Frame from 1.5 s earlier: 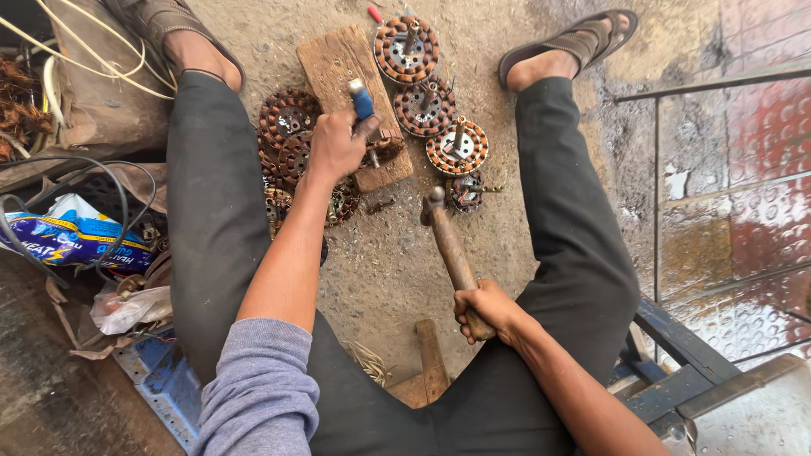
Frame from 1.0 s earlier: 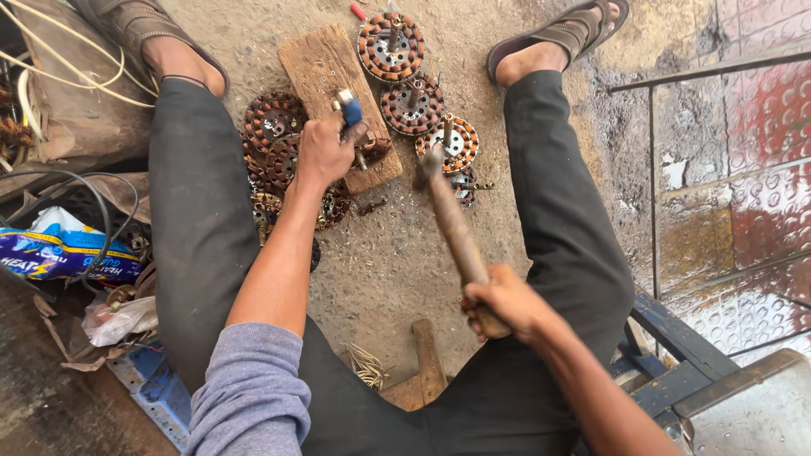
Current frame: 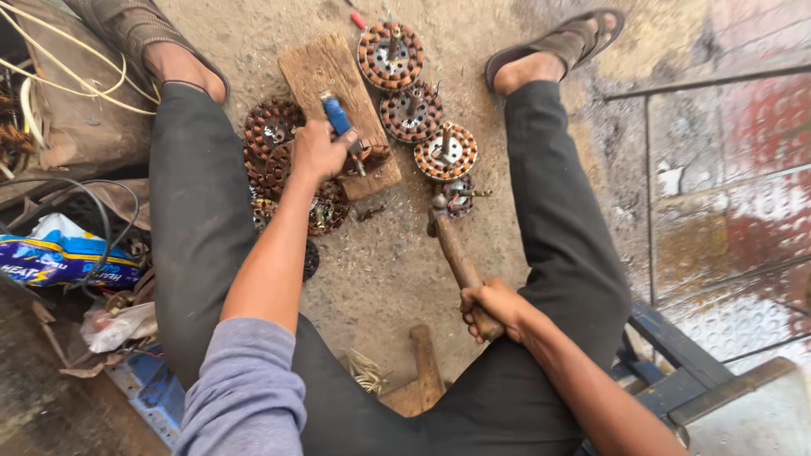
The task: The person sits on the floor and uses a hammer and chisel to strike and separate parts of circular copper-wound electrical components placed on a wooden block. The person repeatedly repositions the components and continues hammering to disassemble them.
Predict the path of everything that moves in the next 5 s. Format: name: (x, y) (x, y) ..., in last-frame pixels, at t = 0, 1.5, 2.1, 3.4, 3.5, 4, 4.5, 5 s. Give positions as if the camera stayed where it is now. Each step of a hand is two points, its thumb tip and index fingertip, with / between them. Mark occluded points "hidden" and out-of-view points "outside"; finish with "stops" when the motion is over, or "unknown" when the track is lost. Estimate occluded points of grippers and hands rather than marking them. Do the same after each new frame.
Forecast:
wooden-handled ball-peen hammer: (457, 260) (417, 191) (424, 225) (417, 227) (425, 229) stops
blue-handled chisel: (341, 124) (360, 147) (370, 160) (365, 135) (362, 135) (307, 146) (332, 125) (345, 130)
left hand: (356, 134)/(343, 139) (364, 143)/(362, 143) (378, 172)/(365, 139) (372, 144)/(365, 136) (368, 140)/(369, 133) (343, 172)/(307, 136) (345, 132)/(339, 125) (360, 130)/(355, 123)
right hand: (460, 305)/(462, 310) (431, 279)/(439, 268) (448, 289)/(450, 283) (427, 265)/(429, 268) stops

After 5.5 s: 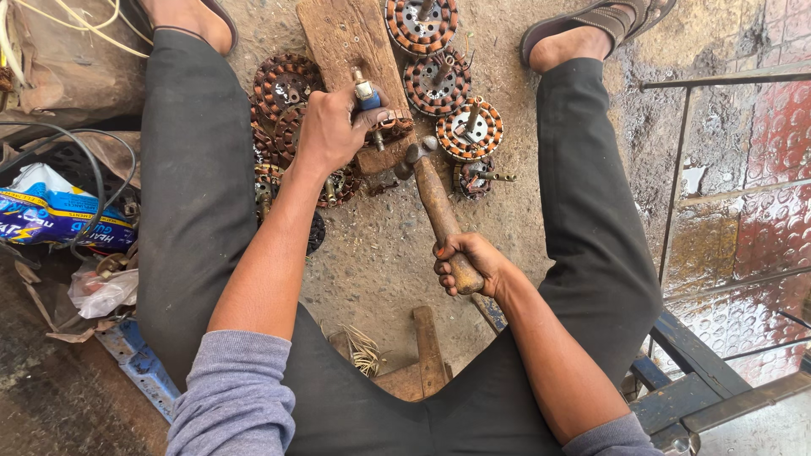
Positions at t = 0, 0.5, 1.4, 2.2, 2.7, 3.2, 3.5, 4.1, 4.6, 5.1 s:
wooden-handled ball-peen hammer: (440, 210) (439, 204) outside (547, 175) (445, 258) (444, 258) (505, 199) (466, 244) (457, 231) (470, 220)
blue-handled chisel: (370, 105) (376, 109) (393, 131) (383, 118) (360, 96) (368, 88) (371, 105) (347, 86) (360, 96) (367, 108)
left hand: (389, 108)/(383, 98) (388, 110)/(385, 103) (387, 128)/(393, 118) (370, 111)/(381, 101) (371, 104)/(359, 109) (378, 98)/(367, 93) (372, 107)/(370, 108) (360, 100)/(348, 113) (380, 99)/(369, 98) (380, 110)/(376, 102)
right hand: (444, 253)/(443, 252) (443, 249)/(441, 249) (567, 377)/(567, 337) (497, 328)/(501, 307) (466, 318)/(469, 312) (452, 312)/(456, 310) (519, 315)/(523, 302) (472, 297)/(475, 297) (460, 277)/(462, 284) (473, 281)/(475, 281)

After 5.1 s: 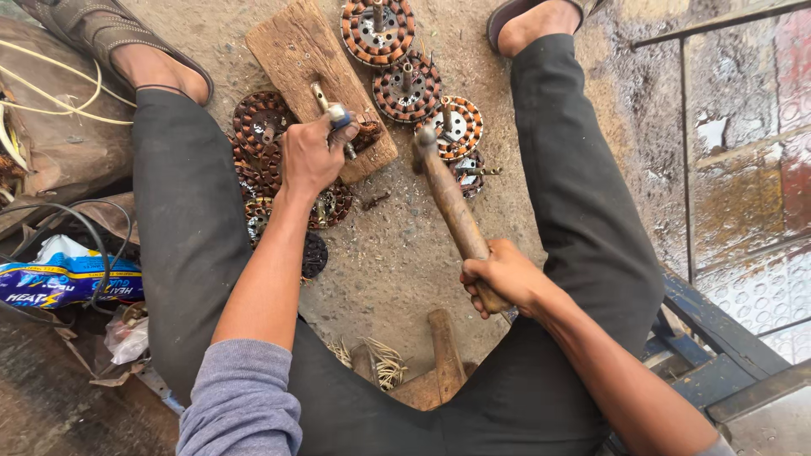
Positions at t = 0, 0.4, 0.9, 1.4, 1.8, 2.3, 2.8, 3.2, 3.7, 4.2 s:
wooden-handled ball-peen hammer: (454, 213) (445, 165) (696, 91) (456, 230) (451, 239) (455, 241) (450, 239) (450, 240) (450, 240) (456, 195)
blue-handled chisel: (341, 124) (354, 132) (362, 131) (348, 114) (297, 86) (317, 116) (323, 110) (325, 110) (335, 115) (340, 114)
left hand: (353, 124)/(349, 117) (345, 131)/(349, 120) (334, 142)/(358, 117) (355, 114)/(343, 112) (292, 79)/(312, 88) (331, 150)/(310, 120) (346, 117)/(347, 108) (342, 113)/(337, 105) (349, 120)/(342, 109) (346, 113)/(349, 112)
right hand: (465, 271)/(468, 272) (435, 271)/(447, 263) (454, 233)/(459, 210) (469, 283)/(474, 283) (465, 285)/(474, 289) (465, 283)/(475, 283) (464, 280)/(473, 285) (464, 282)/(475, 287) (464, 282)/(476, 287) (494, 304)/(496, 291)

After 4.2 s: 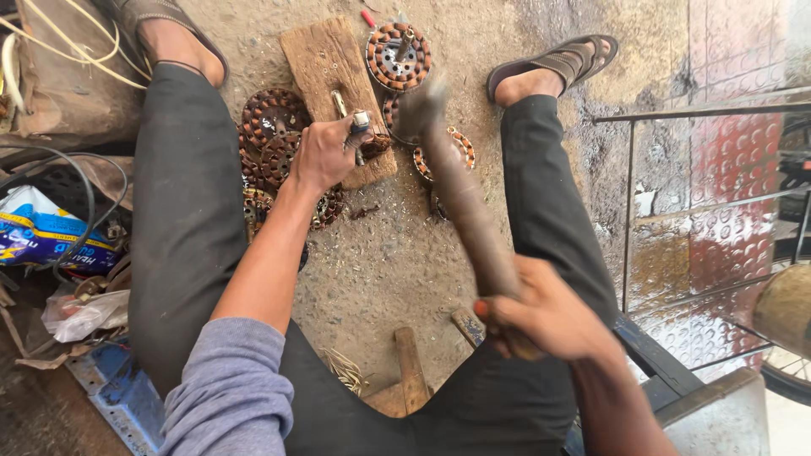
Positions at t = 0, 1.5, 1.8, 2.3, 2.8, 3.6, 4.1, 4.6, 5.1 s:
wooden-handled ball-peen hammer: (468, 212) (454, 245) (514, 151) (428, 286) (429, 263) (487, 168) (636, 120) (483, 142) (439, 211)
blue-handled chisel: (357, 129) (357, 128) (359, 140) (338, 112) (350, 118) (360, 131) (364, 135) (367, 141) (356, 126)
left hand: (364, 129)/(366, 129) (359, 130)/(358, 118) (351, 138)/(358, 125) (352, 118)/(338, 129) (363, 123)/(352, 125) (367, 129)/(362, 124) (352, 133)/(365, 122) (352, 140)/(366, 128) (370, 129)/(355, 127)
right hand: (492, 313)/(494, 302) (461, 314)/(469, 309) (430, 260)/(444, 242) (429, 327)/(431, 331) (432, 307)/(435, 314) (479, 294)/(488, 285) (540, 266)/(546, 226) (479, 289)/(485, 271) (452, 288)/(453, 279)

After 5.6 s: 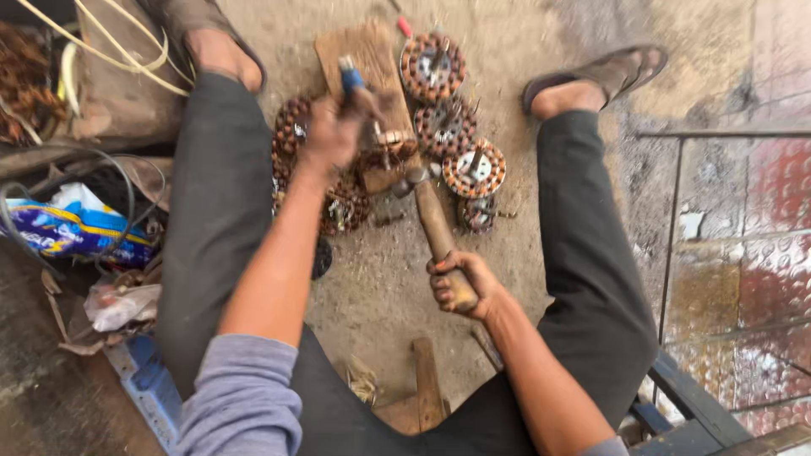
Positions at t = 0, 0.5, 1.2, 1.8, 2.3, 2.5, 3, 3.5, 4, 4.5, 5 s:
wooden-handled ball-peen hammer: (435, 232) (432, 235) (433, 234) (434, 228) (565, 146) (440, 199) (449, 214) (454, 282) (556, 165) (459, 264) (455, 241)
blue-handled chisel: (356, 89) (360, 132) (370, 120) (380, 126) (387, 137) (396, 131) (395, 159) (376, 115) (375, 137) (359, 117) (375, 130)
left hand: (370, 109)/(375, 114) (352, 162)/(343, 137) (381, 126)/(379, 119) (388, 132)/(384, 128) (385, 134)/(387, 139) (389, 135)/(393, 138) (393, 155)/(398, 136) (387, 127)/(373, 128) (379, 141)/(378, 135) (373, 123)/(360, 129) (388, 132)/(380, 128)
right hand: (438, 267)/(437, 272) (436, 263)/(436, 271) (437, 263)/(439, 270) (433, 258)/(435, 265) (530, 320)/(539, 316) (444, 283)/(457, 284) (471, 291)/(477, 297) (459, 322)/(458, 325) (488, 308)/(510, 310) (458, 299)/(456, 301) (449, 281)/(446, 289)

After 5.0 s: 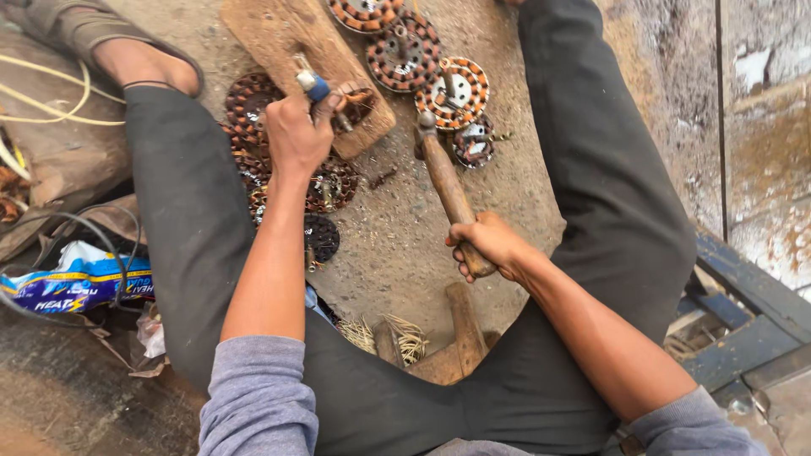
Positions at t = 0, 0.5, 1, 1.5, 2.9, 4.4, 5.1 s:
wooden-handled ball-peen hammer: (450, 190) (465, 151) (458, 95) (430, 180) (440, 222) (436, 227) (443, 162)
blue-handled chisel: (321, 95) (323, 99) (345, 101) (347, 103) (262, 84) (313, 85) (324, 93)
left hand: (335, 92)/(327, 91) (336, 99)/(335, 87) (328, 97)/(337, 81) (333, 105)/(340, 88) (305, 94)/(287, 95) (331, 95)/(325, 82) (332, 101)/(335, 92)
right hand: (453, 234)/(452, 243) (490, 290)/(512, 286) (519, 283)/(532, 270) (483, 281)/(488, 269) (451, 263)/(461, 268) (447, 260)/(464, 269) (480, 288)/(488, 273)

